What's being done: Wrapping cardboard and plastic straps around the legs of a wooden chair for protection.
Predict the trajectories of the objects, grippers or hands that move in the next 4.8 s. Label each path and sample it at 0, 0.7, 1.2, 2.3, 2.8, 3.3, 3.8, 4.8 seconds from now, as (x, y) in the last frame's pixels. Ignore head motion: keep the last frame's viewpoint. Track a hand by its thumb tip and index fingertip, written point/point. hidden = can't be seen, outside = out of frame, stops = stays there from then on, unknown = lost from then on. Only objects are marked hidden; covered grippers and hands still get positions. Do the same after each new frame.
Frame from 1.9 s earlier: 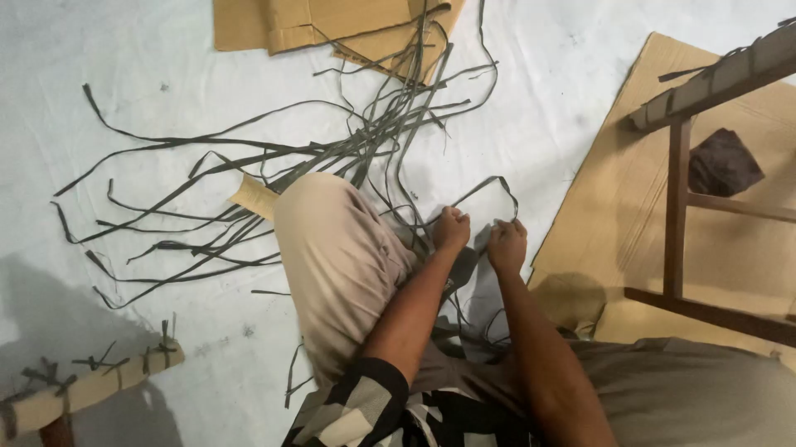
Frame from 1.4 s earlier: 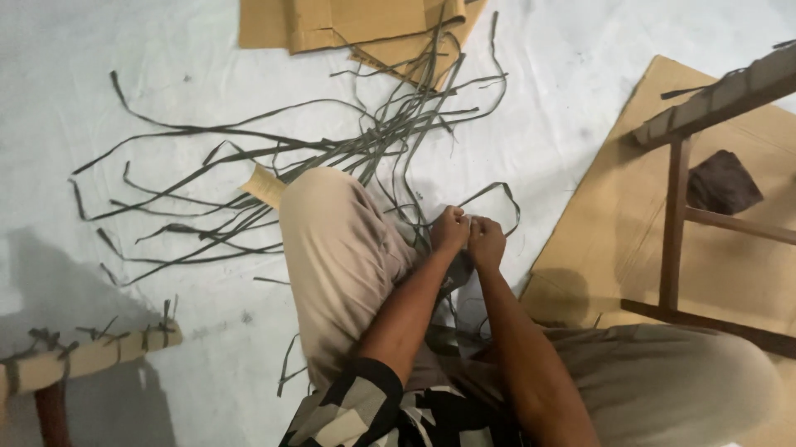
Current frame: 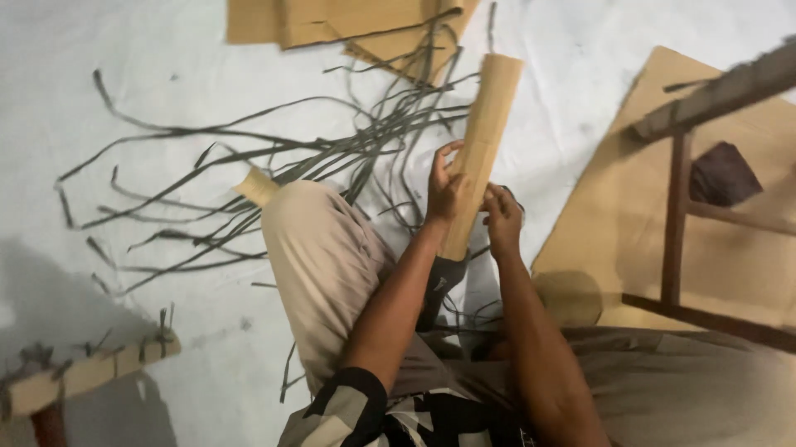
curved cardboard strip: (480, 155) (744, 336) outside (787, 344) stops
left hand: (467, 182)/(459, 142) (632, 311)/(657, 287) (704, 371)/(713, 340) (638, 319)/(642, 301) (551, 247)/(554, 238) (528, 220)/(525, 211) (529, 220)/(529, 214) (493, 186)/(499, 191)
right hand: (489, 194)/(488, 186) (673, 331)/(656, 316) (747, 402)/(718, 374) (644, 343)/(638, 352) (548, 286)/(549, 286) (487, 294)/(499, 294) (489, 307)/(492, 307) (644, 240)/(637, 239)

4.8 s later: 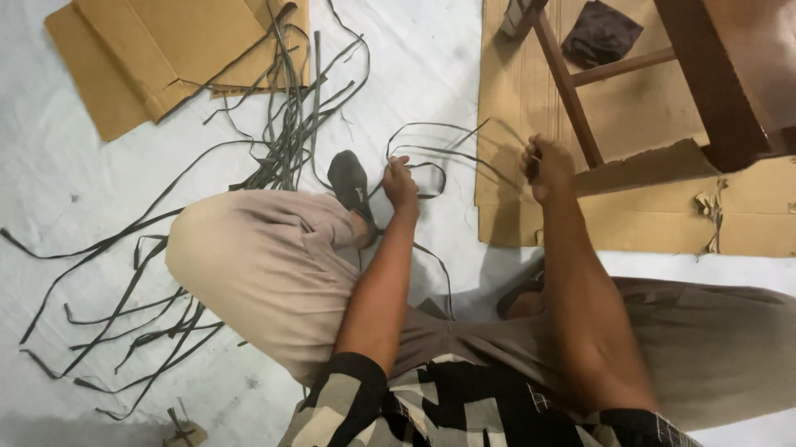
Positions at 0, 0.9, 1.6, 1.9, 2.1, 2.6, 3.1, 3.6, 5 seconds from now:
dark plastic strap: (448, 151) (424, 119) (410, 137) (428, 134) (428, 110) (449, 125) (414, 163) (433, 139) (529, 177)
long dark plastic strap: (429, 123) (467, 148) (449, 139) (460, 138) (466, 120) (472, 192) stops
thin dark plastic strap: (488, 122) (499, 143) (499, 143) (505, 154) (503, 158) hidden hidden hidden hidden
left hand: (396, 157)/(407, 158) (430, 141)/(436, 135) (423, 152)/(431, 147) (439, 145)/(443, 138) (440, 115)/(445, 116) (453, 97)/(469, 88) (407, 13)/(437, 5) (432, 154)/(430, 146) (515, 173)/(523, 181)
right hand: (541, 137)/(535, 140) (438, 225)/(431, 220) (440, 168)/(442, 154) (477, 171)/(475, 166) (483, 176)/(483, 167) (447, 177)/(438, 188) (441, 312)/(452, 314) (480, 249)/(462, 244) (538, 170)/(531, 188)

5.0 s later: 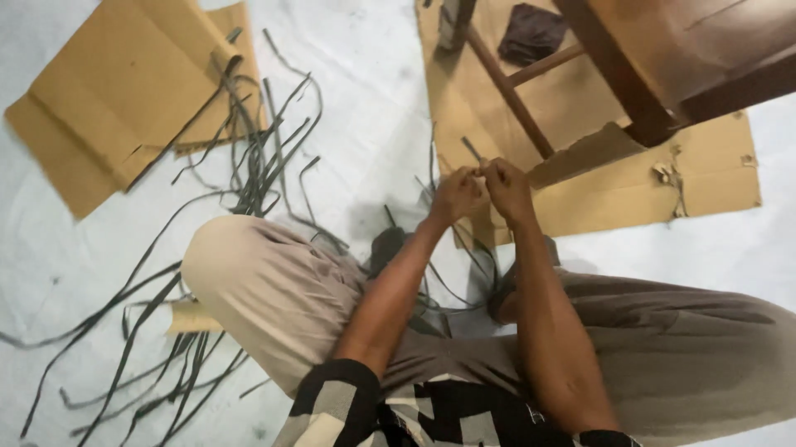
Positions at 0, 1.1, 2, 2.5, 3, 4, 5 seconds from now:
curved cardboard strip: (582, 155) (648, 172) (675, 172) (663, 176) (674, 177) (685, 178) (685, 178)
dark plastic strap: (481, 168) (688, 196) (678, 188) (625, 153) (631, 161) (627, 189) (622, 190)
left hand: (469, 166)/(479, 172) (660, 191)/(629, 131) (635, 188)/(643, 149) (619, 150)/(626, 146) (629, 162)/(625, 164) (637, 191)/(630, 186) (606, 199)/(618, 188)
right hand: (485, 160)/(483, 178) (698, 197)/(688, 191) (637, 171)/(673, 162) (647, 170)/(672, 152) (644, 167)/(673, 157) (631, 205)/(618, 206) (640, 182)/(630, 187)

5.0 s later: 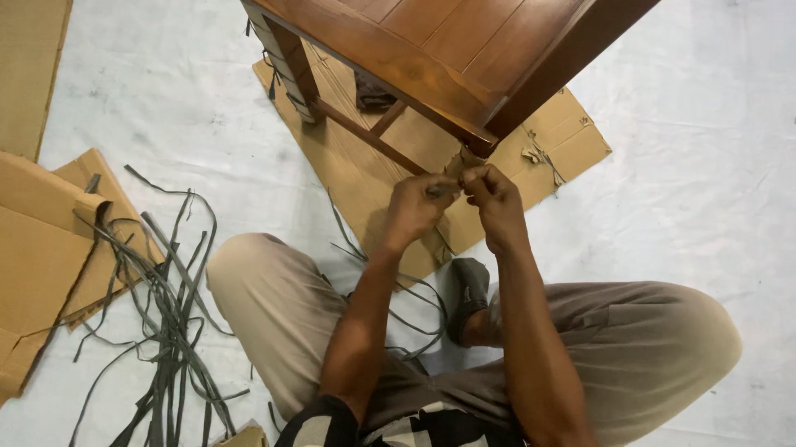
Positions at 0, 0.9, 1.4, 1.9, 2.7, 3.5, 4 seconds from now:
dark plastic strap: (458, 185) (459, 183) (460, 178) (471, 172) (464, 182) (476, 159) (480, 159)
left hand: (450, 197)/(456, 185) (450, 191)/(453, 186) (437, 160)/(459, 169) (461, 169)/(464, 171) (459, 185)/(457, 181) (441, 177)/(450, 176) (465, 190)/(470, 186)
right hand: (465, 175)/(462, 181) (465, 190)/(462, 184) (469, 182)/(464, 186) (476, 182)/(484, 180) (472, 192)/(467, 185) (503, 157)/(506, 155) (500, 161)/(502, 155)

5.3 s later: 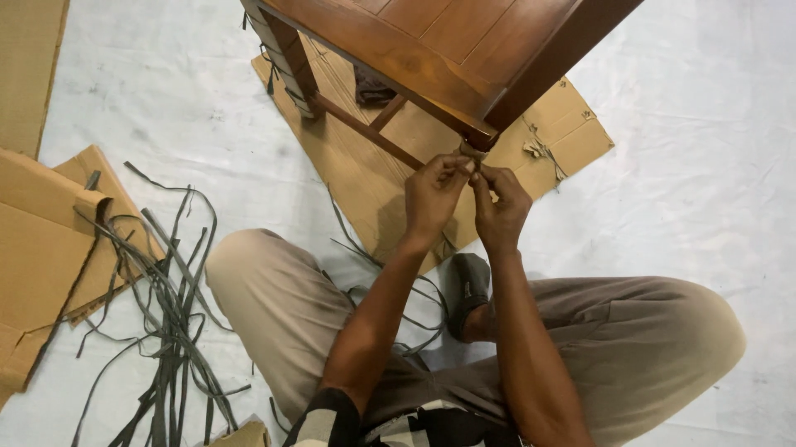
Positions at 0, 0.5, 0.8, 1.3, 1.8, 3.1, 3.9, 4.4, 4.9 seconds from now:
right hand: (477, 173)/(472, 169) (476, 171)/(488, 169) (479, 172)/(483, 167) (479, 174)/(475, 163) (478, 169)/(472, 163) (489, 169)/(487, 167) (489, 172)/(492, 173) (496, 168)/(493, 172) (503, 165)/(500, 169)

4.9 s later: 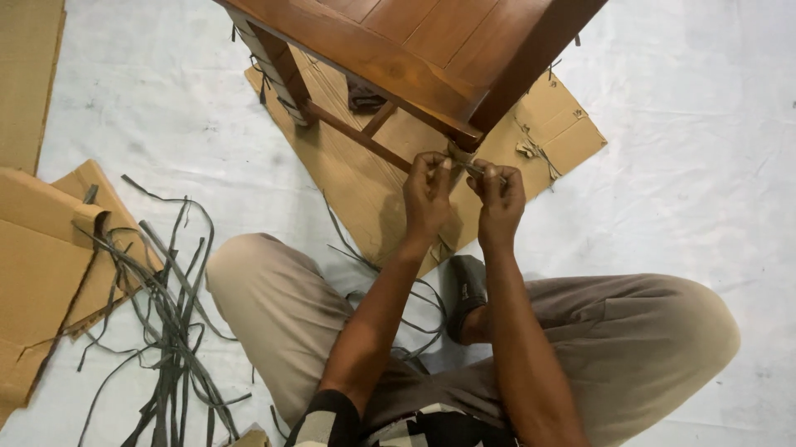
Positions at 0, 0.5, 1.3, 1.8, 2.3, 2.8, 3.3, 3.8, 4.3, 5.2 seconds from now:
bent dark plastic strap: hidden hidden hidden hidden hidden (272, 357) (236, 294) stops
narrow dark plastic strap: hidden hidden hidden hidden hidden hidden hidden (220, 393) (223, 342) (241, 300)
left hand: (446, 165)/(447, 163) (426, 180)/(426, 185) (347, 254)/(351, 257) (283, 312)/(288, 307) (270, 327)/(263, 323) (257, 333)/(254, 329) (284, 315)/(277, 306) (242, 370)/(232, 372) (260, 343)/(254, 334) (259, 304)/(263, 298)
right hand: (492, 167)/(490, 171) (473, 192)/(470, 199) (355, 245)/(358, 250) (277, 304)/(286, 303) (280, 308)/(288, 312) (276, 308)/(281, 309) (282, 313)/(287, 312) (272, 327)/(282, 325) (270, 320)/(276, 320) (261, 297)/(265, 301)

